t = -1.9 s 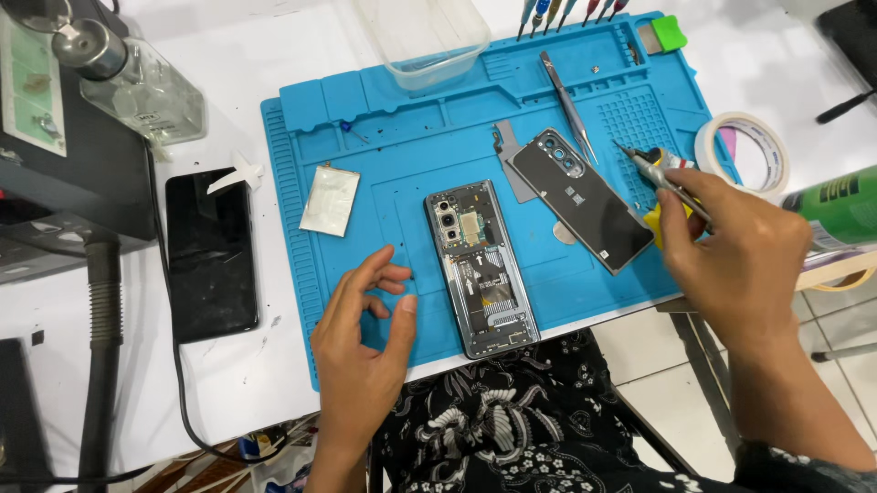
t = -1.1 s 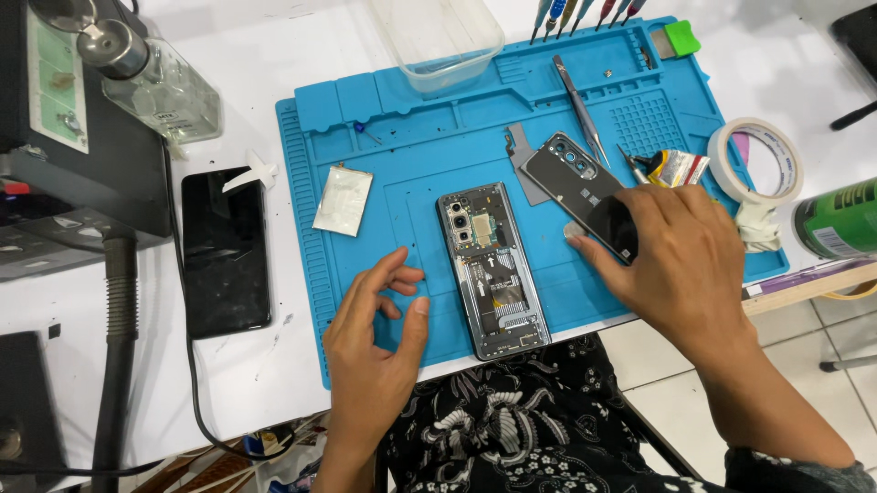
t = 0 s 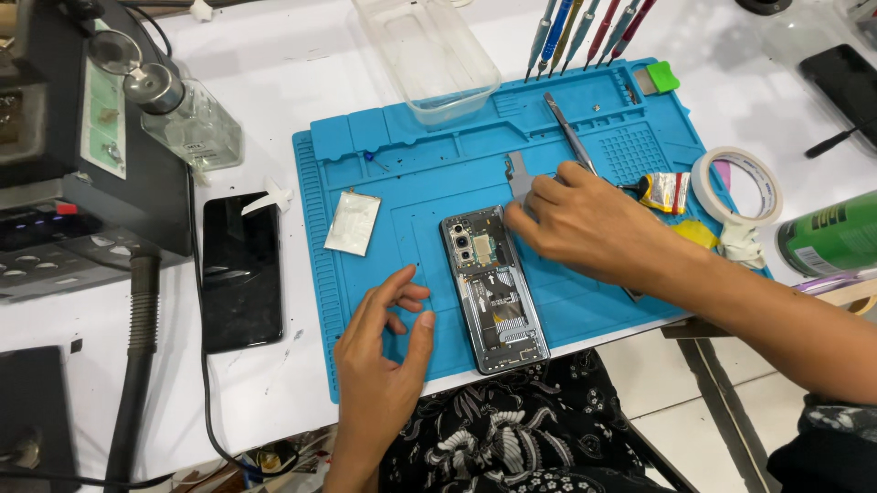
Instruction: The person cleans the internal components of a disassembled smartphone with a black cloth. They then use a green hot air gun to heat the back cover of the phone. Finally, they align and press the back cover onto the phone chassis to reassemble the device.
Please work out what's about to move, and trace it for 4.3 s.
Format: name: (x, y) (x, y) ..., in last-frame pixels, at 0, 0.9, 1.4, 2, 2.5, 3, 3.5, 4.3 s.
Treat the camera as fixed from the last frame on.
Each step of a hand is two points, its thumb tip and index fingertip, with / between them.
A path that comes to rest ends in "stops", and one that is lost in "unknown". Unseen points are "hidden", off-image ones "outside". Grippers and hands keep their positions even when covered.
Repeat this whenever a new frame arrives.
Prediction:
thin black and grey flex sheet: (522, 189) (546, 239) (533, 299) (395, 303) (439, 327) (441, 328) (452, 316) (491, 280)
left hand: (426, 321)/(414, 276) (462, 305)/(444, 254) (477, 291)/(496, 305) (395, 321)/(383, 341) (442, 344)/(424, 371) (443, 343)/(425, 371) (449, 338)/(438, 344) (485, 282)/(477, 280)
right hand: (544, 213)/(538, 223) (589, 244)/(596, 211) (563, 312)/(555, 302) (577, 267)/(570, 252) (526, 245)/(485, 232) (525, 236)/(484, 236) (533, 240)/(486, 232) (533, 248)/(517, 240)

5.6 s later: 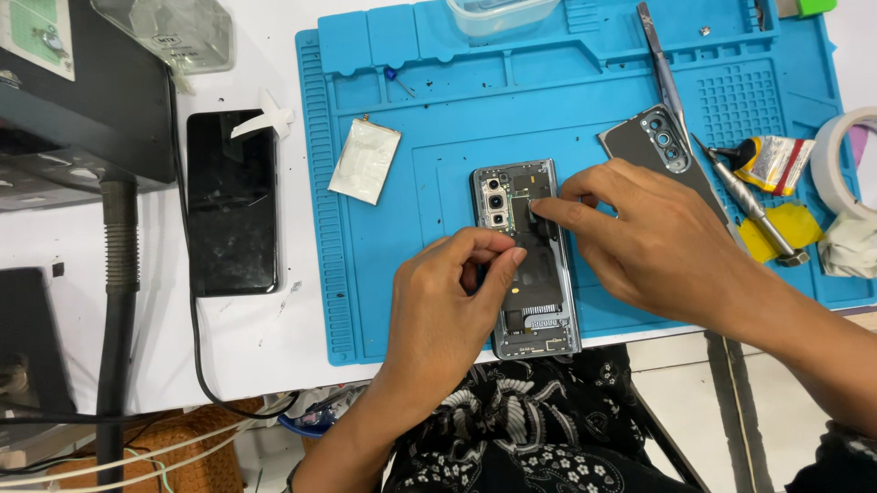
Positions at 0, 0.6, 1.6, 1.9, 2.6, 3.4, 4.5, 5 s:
black phone back cover: (666, 178) (666, 178) (666, 178) (666, 178) (666, 178) (673, 193) (750, 278) (798, 279)
thin black and grey flex sheet: (532, 263) (532, 262) (529, 262) (537, 267) (551, 268) stops
left hand: (519, 263)/(517, 263) (517, 261)/(517, 266) (507, 265)/(501, 258) (509, 282)/(536, 235) (530, 265)/(537, 201) (531, 261)/(524, 189) (766, 332)/(716, 278) (792, 265)/(787, 272)
right hand: (588, 223)/(541, 213) (601, 224)/(538, 212) (629, 234)/(581, 226) (598, 259)/(543, 228) (588, 258)/(547, 230) (657, 246)/(727, 185) (791, 334)/(809, 318) (770, 327)/(815, 317)

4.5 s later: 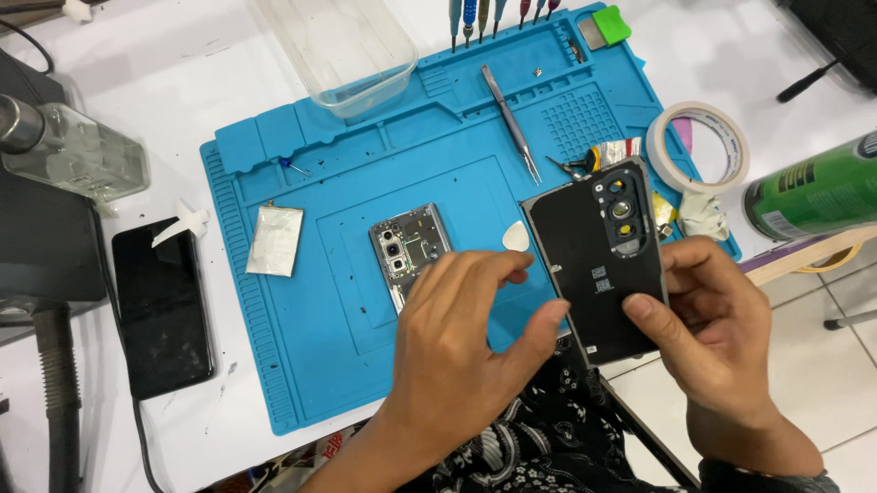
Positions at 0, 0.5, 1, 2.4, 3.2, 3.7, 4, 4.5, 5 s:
black phone back cover: (600, 266) (617, 260) (587, 259) (578, 278) (561, 291) (538, 314) (508, 337) (491, 350) (497, 352)
left hand: (562, 312)/(529, 277) (568, 254)/(571, 260) (543, 250)/(545, 253) (510, 239)/(525, 277) (459, 226)/(489, 206) (491, 268)/(492, 280) (439, 308)/(450, 329) (396, 347)/(418, 354) (435, 322)/(456, 330)
right hand: (636, 305)/(651, 288) (626, 303)/(658, 287) (585, 307)/(600, 335) (605, 312)/(618, 297) (597, 318)/(607, 305) (575, 331)/(586, 318) (553, 343)/(568, 328) (536, 344)/(555, 328) (532, 360)/(537, 336)

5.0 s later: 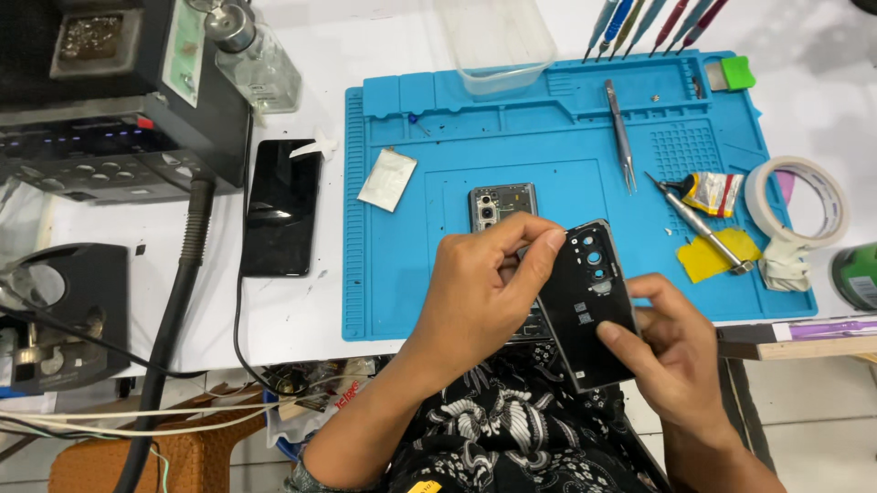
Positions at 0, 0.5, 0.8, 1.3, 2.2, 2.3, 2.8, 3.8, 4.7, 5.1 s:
black phone back cover: (582, 305) (634, 332) (641, 332) (647, 336) (664, 327) (666, 329) (674, 327) (672, 322) stops
left hand: (558, 245)/(565, 264) (596, 268)/(613, 278) (609, 259)/(626, 283) (613, 265)/(633, 286) (621, 262)/(653, 267) (615, 266)/(659, 269) (627, 262)/(633, 273) (637, 258)/(632, 272) (618, 259)/(626, 270) (619, 257)/(630, 265)
right hand: (604, 331)/(613, 313) (656, 326)/(578, 325) (657, 335)/(577, 309) (664, 343)/(590, 324) (687, 337)/(607, 304) (689, 339)/(609, 317) (703, 357)/(616, 312) (690, 353)/(611, 302) (664, 364)/(612, 282) (666, 366)/(613, 282)

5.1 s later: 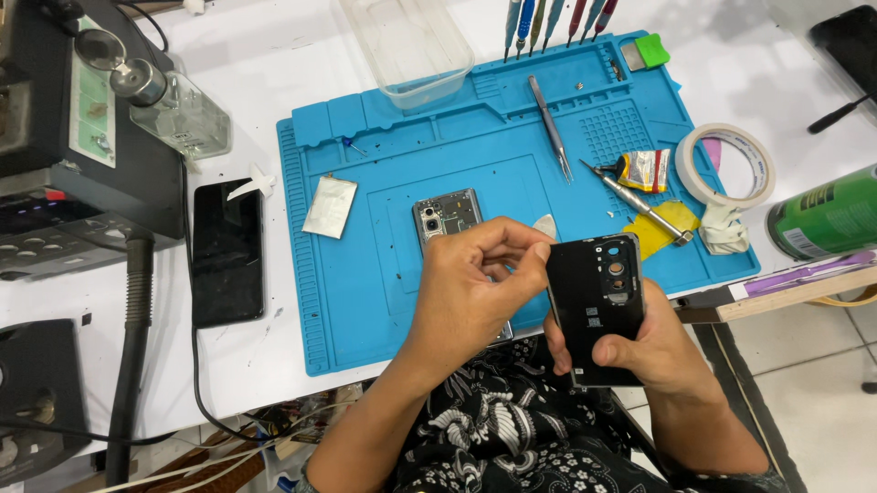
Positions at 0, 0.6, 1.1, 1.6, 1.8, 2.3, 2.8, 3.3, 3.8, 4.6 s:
black phone back cover: (598, 311) (627, 293) (605, 302) (604, 303) (601, 304) (572, 322) (576, 332) (582, 317) (589, 319) (598, 312)
left hand: (543, 257)/(557, 262) (549, 233)/(548, 215) (557, 239)/(555, 255) (570, 243)/(560, 256) (552, 244)/(550, 261) (530, 266)/(535, 269) (540, 270)/(545, 277) (538, 251)/(539, 269) (538, 254)/(546, 267) (533, 243)/(549, 246)
right hand: (597, 359)/(548, 280) (633, 319)/(581, 285) (601, 333)/(562, 298) (594, 342)/(560, 289) (592, 347)/(558, 294) (570, 355)/(547, 284) (575, 374)/(551, 296) (579, 359)/(542, 297) (584, 364)/(543, 283) (591, 359)/(551, 297)

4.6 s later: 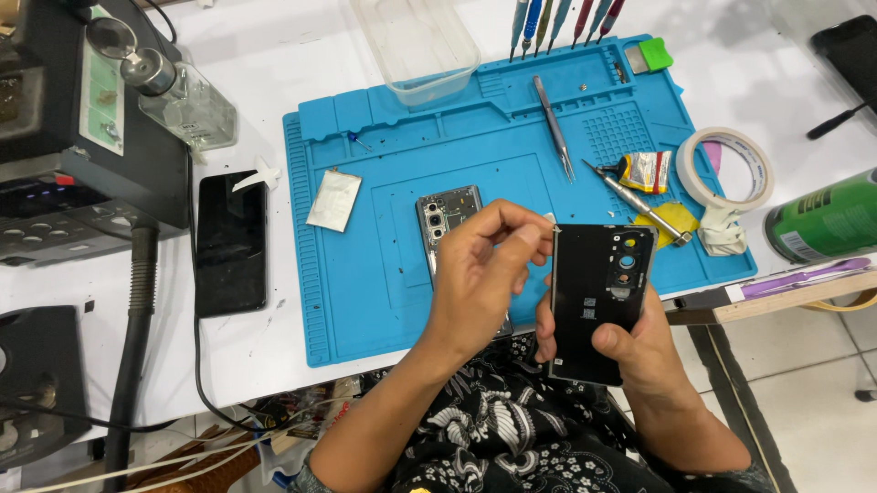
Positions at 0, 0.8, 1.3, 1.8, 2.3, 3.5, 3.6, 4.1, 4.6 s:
black phone back cover: (598, 304) (571, 313) (568, 322) (583, 316) (593, 323) (544, 350) (539, 352) (513, 381) (518, 377)
left hand: (536, 235)/(552, 239) (532, 245)/(521, 262) (512, 270)/(498, 284) (506, 297)/(504, 319) (536, 244)/(553, 225) (513, 287)/(505, 303) (509, 287)/(496, 308) (464, 314)/(455, 334) (394, 297)/(356, 334)
right hand: (591, 348)/(551, 290) (602, 351)/(569, 283) (634, 311)/(575, 275) (661, 287)/(561, 272) (669, 287)/(536, 321) (579, 298)/(500, 374) (575, 301)/(496, 376) (543, 327)/(483, 395) (541, 329)/(479, 400)

